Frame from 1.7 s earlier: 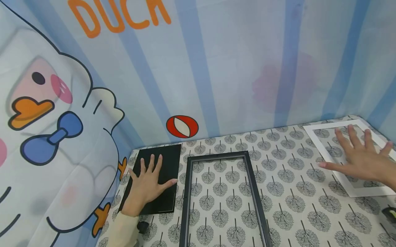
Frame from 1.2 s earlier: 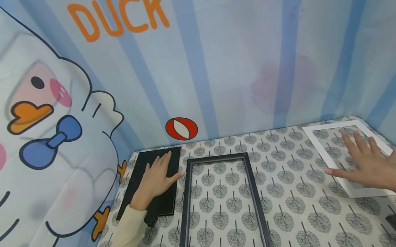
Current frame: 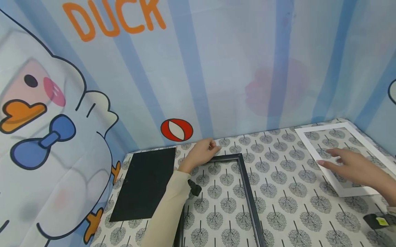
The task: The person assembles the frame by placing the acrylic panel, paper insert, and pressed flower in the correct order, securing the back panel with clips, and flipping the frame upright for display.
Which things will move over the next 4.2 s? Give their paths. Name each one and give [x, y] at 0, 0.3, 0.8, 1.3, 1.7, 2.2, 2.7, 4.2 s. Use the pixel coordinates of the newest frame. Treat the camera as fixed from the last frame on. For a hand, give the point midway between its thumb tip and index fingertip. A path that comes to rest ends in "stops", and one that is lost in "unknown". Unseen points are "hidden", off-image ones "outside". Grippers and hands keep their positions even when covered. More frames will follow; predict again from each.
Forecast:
clear acrylic panel: [292, 189] [292, 189] [292, 189] [292, 189] [292, 189] [290, 188] [289, 187] [272, 190]
left hand: [216, 147] [224, 141] [231, 135] [236, 136] [239, 137] [244, 141] [249, 146] [233, 145]
right hand: [313, 153] [312, 156] [314, 167] [313, 178] [312, 180] [312, 177] [314, 174] [296, 166]

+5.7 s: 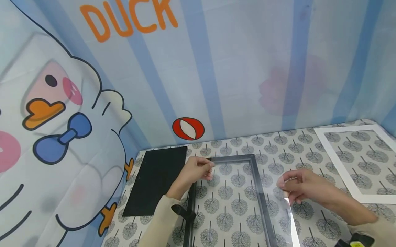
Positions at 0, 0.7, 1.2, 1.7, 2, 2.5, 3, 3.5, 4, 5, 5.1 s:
clear acrylic panel: [249, 202] [232, 202] [228, 201] stops
left hand: [212, 162] [202, 171] [197, 175] [196, 175] [195, 176] [195, 178] [196, 179] [196, 179] [199, 182] stops
right hand: [273, 181] [258, 189] [252, 191] [251, 193] [250, 193] [248, 194] [252, 194] [254, 197] [254, 201] stops

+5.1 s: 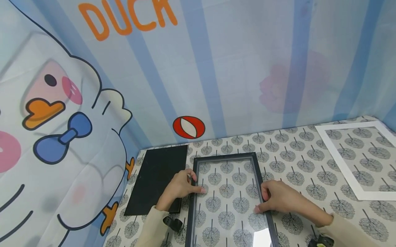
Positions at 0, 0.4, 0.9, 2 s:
left hand: [200, 181] [200, 177] [216, 167] [277, 162]
right hand: [256, 200] [256, 198] [265, 187] unknown

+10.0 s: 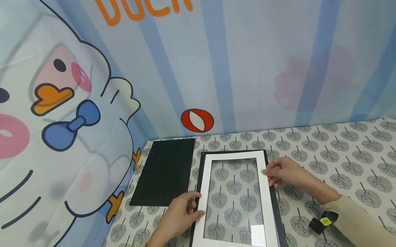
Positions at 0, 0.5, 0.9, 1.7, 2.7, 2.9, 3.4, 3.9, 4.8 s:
left hand: [203, 199] [203, 198] [205, 201] [206, 199] [205, 200] [205, 201] [204, 200] [192, 200] [163, 211]

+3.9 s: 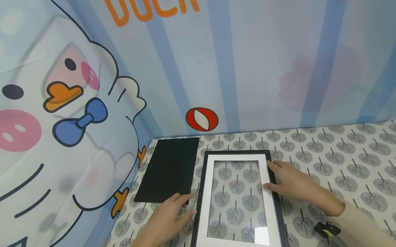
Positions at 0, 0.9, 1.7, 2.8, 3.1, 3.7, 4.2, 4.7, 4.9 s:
green pressed flower sprig: hidden hidden [152, 246] hidden hidden [164, 215] [181, 199] [205, 188] [218, 188]
left hand: [195, 198] [166, 208] [153, 225] [154, 238] [156, 227] [168, 203] [184, 186] [206, 175] [218, 175]

